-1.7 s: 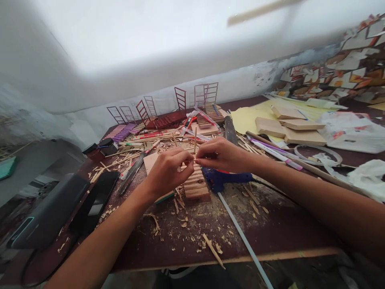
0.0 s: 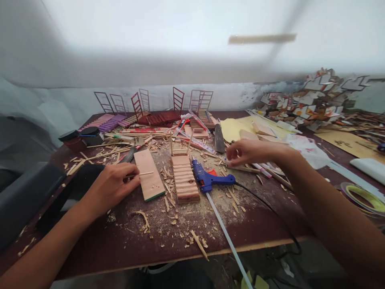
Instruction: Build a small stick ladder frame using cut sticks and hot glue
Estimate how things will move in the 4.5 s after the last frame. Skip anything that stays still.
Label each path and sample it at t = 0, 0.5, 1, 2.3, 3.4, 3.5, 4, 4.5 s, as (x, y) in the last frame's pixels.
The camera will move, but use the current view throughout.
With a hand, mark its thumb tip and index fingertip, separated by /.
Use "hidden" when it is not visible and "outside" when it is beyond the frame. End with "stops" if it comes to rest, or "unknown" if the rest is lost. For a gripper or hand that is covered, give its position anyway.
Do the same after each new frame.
short thin wooden stick: (144, 173) (143, 177) (143, 177) (117, 158) (149, 173) (148, 174) (143, 176) (145, 175)
pointed wooden marking tool: hidden hidden hidden hidden hidden (181, 131) (134, 151) (130, 157)
left hand: (140, 176)/(137, 180) (138, 177)/(135, 185) (138, 177)/(136, 184) (115, 156)/(114, 158) (142, 176)/(142, 180) (141, 176)/(141, 181) (137, 178)/(136, 185) (136, 178)/(137, 184)
right hand: (229, 165)/(231, 164) (226, 157)/(233, 160) (199, 143)/(199, 144) (224, 121)/(220, 122) unknown

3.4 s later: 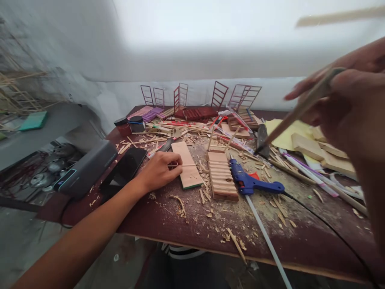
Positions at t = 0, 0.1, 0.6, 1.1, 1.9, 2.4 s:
pointed wooden marking tool: hidden (246, 125) (187, 141) (181, 146) (181, 150) (182, 146)

